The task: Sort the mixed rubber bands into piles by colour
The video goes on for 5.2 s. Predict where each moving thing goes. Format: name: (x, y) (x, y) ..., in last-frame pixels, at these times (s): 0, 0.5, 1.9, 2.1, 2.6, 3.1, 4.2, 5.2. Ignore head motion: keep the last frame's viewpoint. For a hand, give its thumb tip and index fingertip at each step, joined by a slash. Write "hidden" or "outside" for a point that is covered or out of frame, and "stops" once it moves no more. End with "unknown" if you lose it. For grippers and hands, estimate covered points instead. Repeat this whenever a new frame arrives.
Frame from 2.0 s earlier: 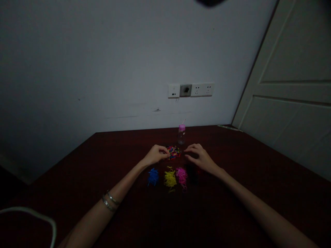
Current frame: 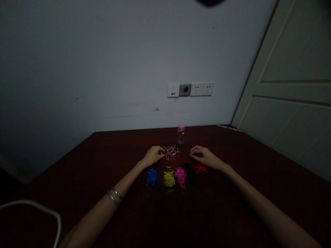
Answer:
pink rubber band: hidden hidden (169, 147) (169, 147) (169, 148) (169, 147) (179, 166) hidden
left hand: (165, 155)/(165, 153) (166, 155)/(167, 154) (167, 145)/(168, 147) (167, 146)/(168, 147) (166, 145)/(166, 146) (167, 145)/(168, 146) (163, 148)/(162, 149) (162, 156)/(162, 157)
right hand: (192, 156)/(190, 157) (192, 156)/(190, 158) (171, 150)/(170, 149) (172, 149)/(171, 150) (172, 153)/(171, 153) (173, 150)/(170, 149) (183, 165)/(181, 167) (192, 149)/(190, 151)

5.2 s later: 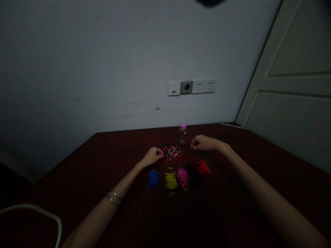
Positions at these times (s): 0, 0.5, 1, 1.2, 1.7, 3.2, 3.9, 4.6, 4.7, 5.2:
red rubber band: hidden (164, 151) (176, 151) (177, 152) (202, 159) hidden hidden hidden hidden hidden
pink rubber band: hidden hidden hidden hidden hidden (166, 154) (176, 155) (178, 155) (178, 156) (183, 168)
left hand: (164, 156)/(164, 157) (163, 151)/(163, 153) (173, 151)/(174, 153) (175, 151)/(175, 152) (165, 150)/(166, 151) (165, 154)/(166, 156) (174, 153)/(175, 155) (174, 155)/(176, 157) (175, 155)/(176, 157) (158, 146)/(159, 146)
right hand: (195, 148)/(192, 151) (194, 148)/(191, 150) (180, 154)/(176, 152) (180, 153)/(178, 153) (202, 158)/(202, 159) (200, 158)/(197, 158) (180, 155)/(179, 155) (181, 157)/(179, 158) (181, 157)/(179, 158) (184, 167)/(184, 169)

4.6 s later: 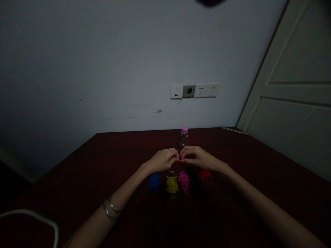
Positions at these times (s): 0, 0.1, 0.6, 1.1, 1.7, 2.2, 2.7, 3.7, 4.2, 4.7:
pink rubber band: (180, 160) (180, 160) (185, 172) hidden hidden hidden hidden hidden hidden hidden
pink rubber band: hidden hidden hidden hidden hidden (165, 158) (178, 159) (189, 162) (190, 164) hidden
left hand: (176, 159)/(178, 161) (177, 159)/(178, 161) (160, 149)/(161, 149) (157, 152)/(158, 152) (163, 161)/(164, 160) (162, 160)/(164, 161) (175, 160)/(176, 162) (172, 156)/(175, 154) (161, 153)/(162, 153) (162, 156)/(163, 155)
right hand: (183, 162)/(181, 162) (183, 162)/(181, 162) (186, 171)/(185, 174) (192, 157)/(191, 158) (195, 157)/(194, 158) (194, 157)/(194, 159) (184, 162)/(180, 159) (190, 163)/(189, 164) (192, 165)/(190, 164) (196, 158)/(195, 158)

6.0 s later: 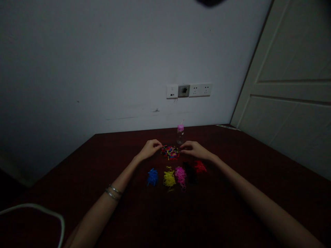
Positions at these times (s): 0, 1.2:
right hand: (183, 152)/(180, 149) (175, 150)/(170, 142)

